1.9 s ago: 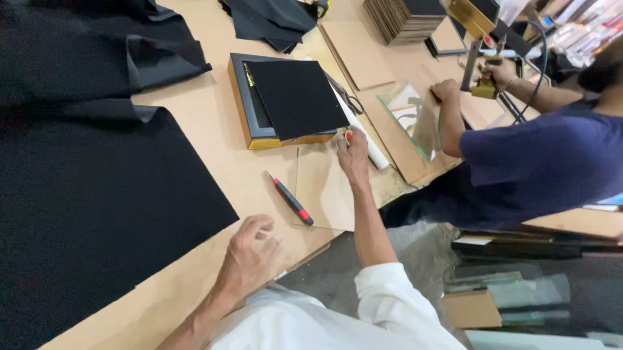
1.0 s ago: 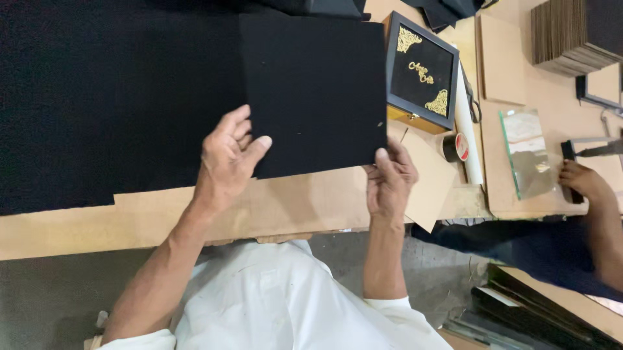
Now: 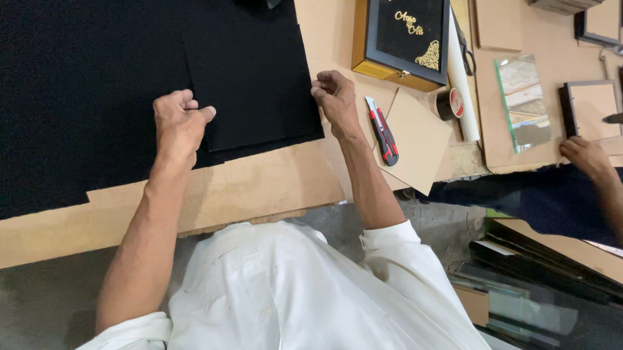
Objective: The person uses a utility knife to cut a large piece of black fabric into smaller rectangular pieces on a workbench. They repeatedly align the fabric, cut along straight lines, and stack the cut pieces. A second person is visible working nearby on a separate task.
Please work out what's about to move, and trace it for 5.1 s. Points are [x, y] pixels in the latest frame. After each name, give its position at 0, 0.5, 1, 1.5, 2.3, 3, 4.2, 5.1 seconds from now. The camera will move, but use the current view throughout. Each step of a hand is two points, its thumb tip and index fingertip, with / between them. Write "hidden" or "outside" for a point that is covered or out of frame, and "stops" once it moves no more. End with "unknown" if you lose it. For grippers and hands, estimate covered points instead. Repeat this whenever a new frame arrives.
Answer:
stiff black fabric-covered board: [251, 83] [241, 87] [239, 93] [241, 86] [242, 85] [244, 83] [230, 78] [230, 78]
red and black utility knife: [383, 132] [383, 132] [383, 132] [383, 132] [383, 132] [383, 132] [271, 97] [213, 66]
left hand: [212, 110]/[189, 90] [193, 127]/[184, 106] [189, 126]/[183, 106] [189, 122]/[182, 101] [194, 121]/[185, 100] [196, 121]/[187, 100] [191, 87]/[181, 17] [214, 101]/[199, 30]
right hand: [313, 88]/[314, 75] [310, 99]/[308, 84] [305, 96]/[304, 84] [302, 92]/[302, 79] [308, 91]/[305, 79] [316, 89]/[316, 79] [272, 104]/[277, 85] [227, 93]/[225, 61]

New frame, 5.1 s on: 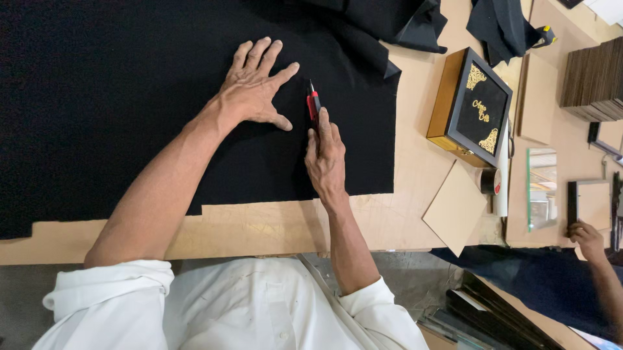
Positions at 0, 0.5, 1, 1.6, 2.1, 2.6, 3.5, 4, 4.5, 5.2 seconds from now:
large black fabric sheet: [170, 97] [170, 97] [170, 97] [170, 97] [170, 97] [170, 97] [170, 97] [154, 65] [201, 81] [201, 81]
red and black utility knife: [314, 109] [314, 108] [313, 108] [311, 130] [307, 182] [314, 227] [427, 147] [391, 109] [328, 70] [313, 68]
left hand: [290, 130]/[295, 65] [288, 133]/[301, 65] [284, 133]/[301, 66] [282, 125]/[300, 55] [281, 118]/[298, 47] unknown
right hand: [313, 132]/[324, 106] [312, 132]/[322, 104] [311, 133]/[320, 104] [309, 155]/[318, 127] [304, 211]/[317, 181] [320, 255]/[331, 228] [431, 161]/[433, 142] [397, 122]/[394, 101] [348, 82]/[338, 61] [332, 76]/[319, 59]

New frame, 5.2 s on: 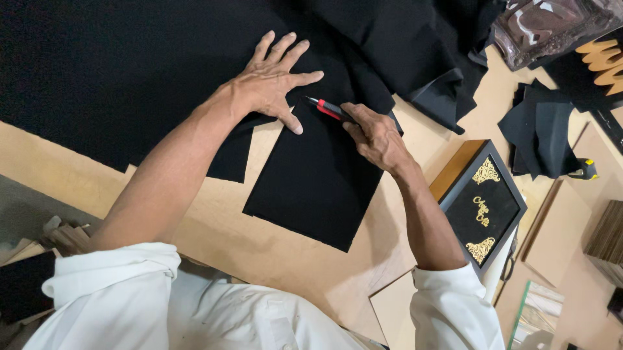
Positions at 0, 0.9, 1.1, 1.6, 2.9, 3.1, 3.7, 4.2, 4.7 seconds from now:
large black fabric sheet: [185, 68] [185, 68] [185, 68] [185, 68] [185, 68] [185, 68] [194, 31] [206, 46] [206, 46]
red and black utility knife: [334, 111] [331, 109] [329, 110] [345, 120] [440, 160] [459, 144] [440, 156] stops
left hand: [299, 135]/[321, 77] [298, 135]/[321, 76] [297, 135]/[320, 75] [291, 135]/[315, 75] [294, 131]/[315, 70] [303, 120]/[315, 70] [349, 27]/[352, 20] [326, 115]/[329, 99] [287, 195]/[280, 159]
right hand: [347, 125]/[341, 104] [345, 123]/[337, 103] [344, 123]/[338, 103] [365, 133]/[360, 116] [463, 175]/[459, 165] [450, 168]/[476, 143] [316, 190]/[344, 169] [333, 197]/[362, 182] [349, 218]/[371, 213]

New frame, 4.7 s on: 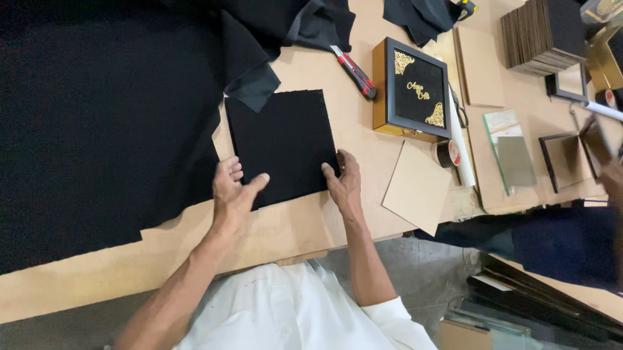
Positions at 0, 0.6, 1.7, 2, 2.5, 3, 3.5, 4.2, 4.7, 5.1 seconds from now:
stiff black fabric-covered board: [280, 147] [272, 127] [221, 179] [244, 167] [254, 153] [257, 153] [255, 153] [262, 156] [262, 157] [250, 155]
cut black fabric rectangle: hidden [289, 186] [377, 169] [395, 181] [389, 179] [370, 183] [357, 203] [365, 197] [358, 188] [310, 169]
left hand: [267, 178]/[242, 158] [227, 156]/[230, 140] [197, 176]/[198, 161] [204, 177]/[206, 160] [212, 167]/[206, 155] [221, 172]/[206, 155] [225, 179]/[204, 158] [233, 183]/[208, 154] [232, 181]/[206, 155] [226, 184]/[200, 159]
right hand: [325, 164]/[339, 149] [327, 163]/[348, 144] [422, 162]/[405, 142] [445, 173]/[424, 148] [436, 167]/[422, 160] [405, 175]/[400, 175] [391, 193]/[384, 192] [399, 189]/[390, 183] [387, 181]/[380, 177] [328, 183]/[329, 182]

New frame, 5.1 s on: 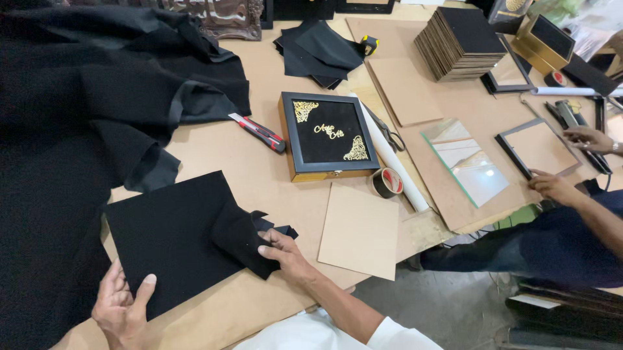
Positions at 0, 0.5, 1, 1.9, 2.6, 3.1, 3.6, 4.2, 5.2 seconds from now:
cut black fabric rectangle: [248, 236] [246, 238] [246, 234] [214, 224] [205, 242] stops
left hand: [151, 279]/[119, 259] [150, 280]/[120, 260] [151, 277]/[119, 258] [157, 282]/[120, 267] [162, 291]/[142, 278] unknown
right hand: [261, 248]/[264, 247] [260, 247]/[261, 246] [263, 244]/[263, 242] [185, 274]/[190, 262] [323, 83]/[324, 78] [324, 54]/[329, 50] [302, 54]/[297, 48] [313, 69]/[312, 58] [304, 84]/[302, 68]

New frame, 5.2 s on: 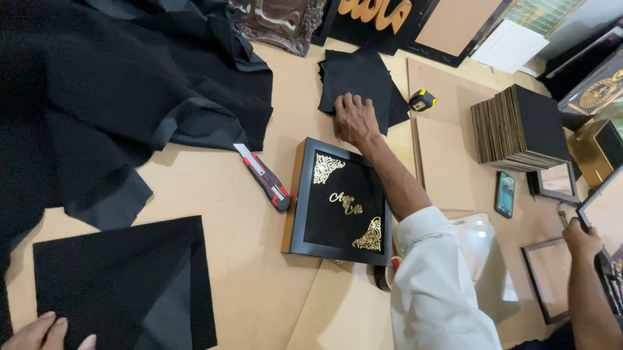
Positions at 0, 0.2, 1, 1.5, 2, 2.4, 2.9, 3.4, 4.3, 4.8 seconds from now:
cut black fabric rectangle: [151, 299] [151, 299] [151, 299] [151, 299] [151, 299] [151, 299] [151, 299] [151, 299] [160, 271] [177, 276]
bunch of black fabric pieces: [358, 87] [358, 88] [472, 136] [500, 141] [512, 111] [366, 92] [378, 132] stops
stiff black fabric-covered board: hidden hidden [367, 90] [366, 88] [389, 53] [374, 14] [371, 76] [361, 95] stops
left hand: [93, 321]/[62, 299] [90, 319]/[61, 299] [362, 112]/[347, 111] [351, 110]/[345, 106] [357, 59]/[357, 61] [348, 24]/[341, 30] [359, 97]/[345, 90] [348, 103]/[345, 101] [154, 342]/[121, 315] [138, 262]/[112, 248]
right hand: [339, 119]/[343, 100] [337, 111]/[341, 97] [525, 118]/[529, 121] [545, 140]/[547, 131] [537, 93]/[533, 91] [314, 90]/[340, 77] [387, 197]/[390, 178] [420, 284]/[422, 258] [219, 244]/[200, 218] [235, 238]/[216, 231]

